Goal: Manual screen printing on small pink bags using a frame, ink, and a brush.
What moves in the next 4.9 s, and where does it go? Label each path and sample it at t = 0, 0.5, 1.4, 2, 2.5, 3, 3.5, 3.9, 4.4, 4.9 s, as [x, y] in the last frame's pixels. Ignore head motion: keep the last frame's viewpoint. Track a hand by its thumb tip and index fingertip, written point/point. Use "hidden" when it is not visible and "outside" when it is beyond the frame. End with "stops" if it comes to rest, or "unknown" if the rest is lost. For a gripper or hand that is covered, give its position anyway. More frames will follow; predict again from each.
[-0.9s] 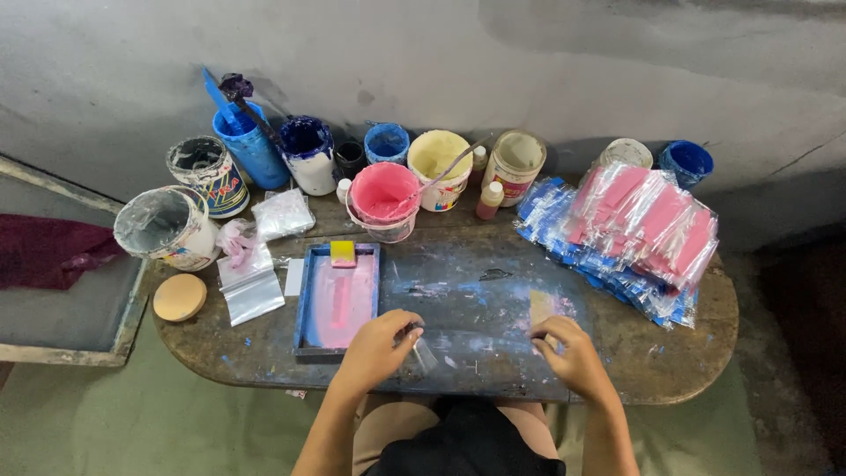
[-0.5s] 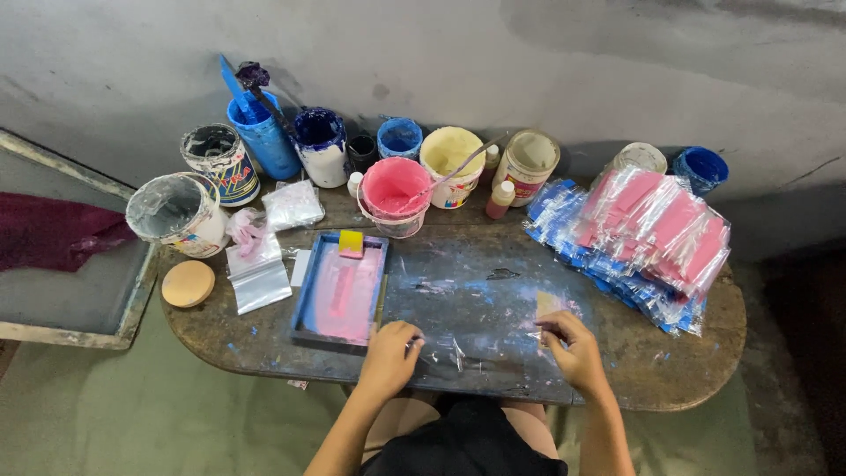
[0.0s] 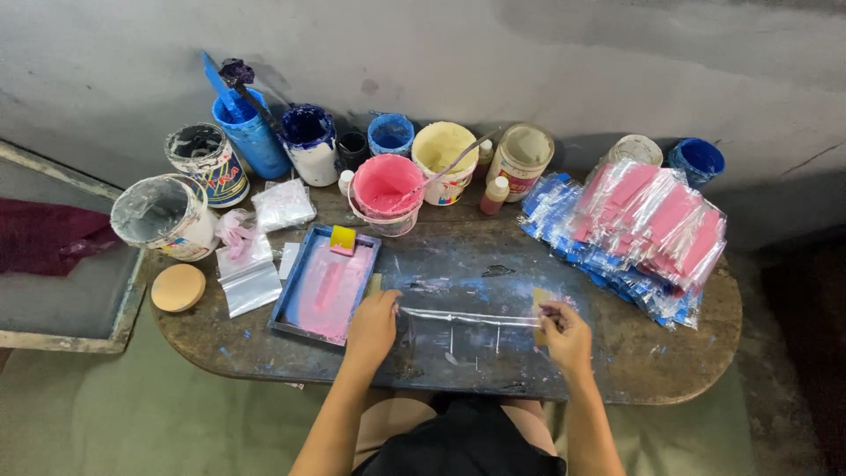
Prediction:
left hand: [392, 306]/[399, 297] [440, 327]/[436, 302] [439, 326]/[422, 290] [439, 327]/[408, 288] [443, 320]/[424, 284] [458, 322]/[439, 286] [431, 315]/[405, 282] [446, 318]/[422, 280] [461, 324]/[446, 289] [426, 320]/[404, 288]
right hand: [545, 317]/[543, 305] [539, 299]/[537, 289] [490, 329]/[487, 300] [491, 332]/[506, 292] [488, 323]/[507, 282] [472, 324]/[474, 290] [476, 322]/[481, 289] stops

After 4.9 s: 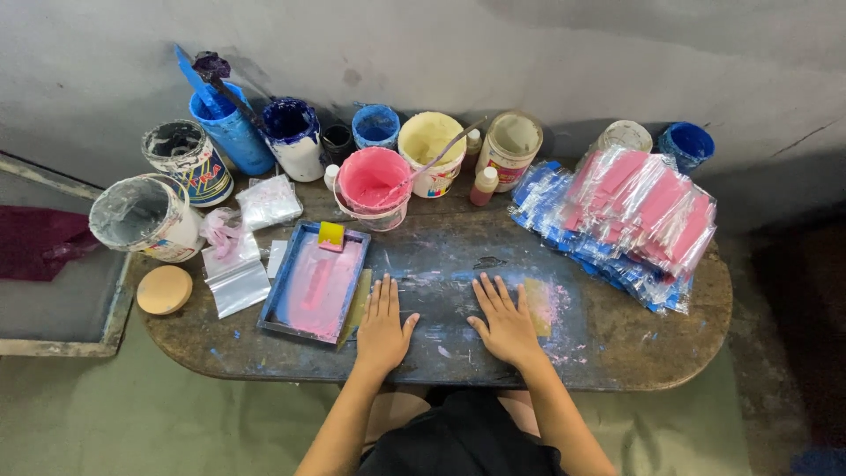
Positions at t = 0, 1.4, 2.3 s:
right hand: [468, 317]/[472, 284] [472, 309]/[492, 275] [470, 321]/[485, 282]

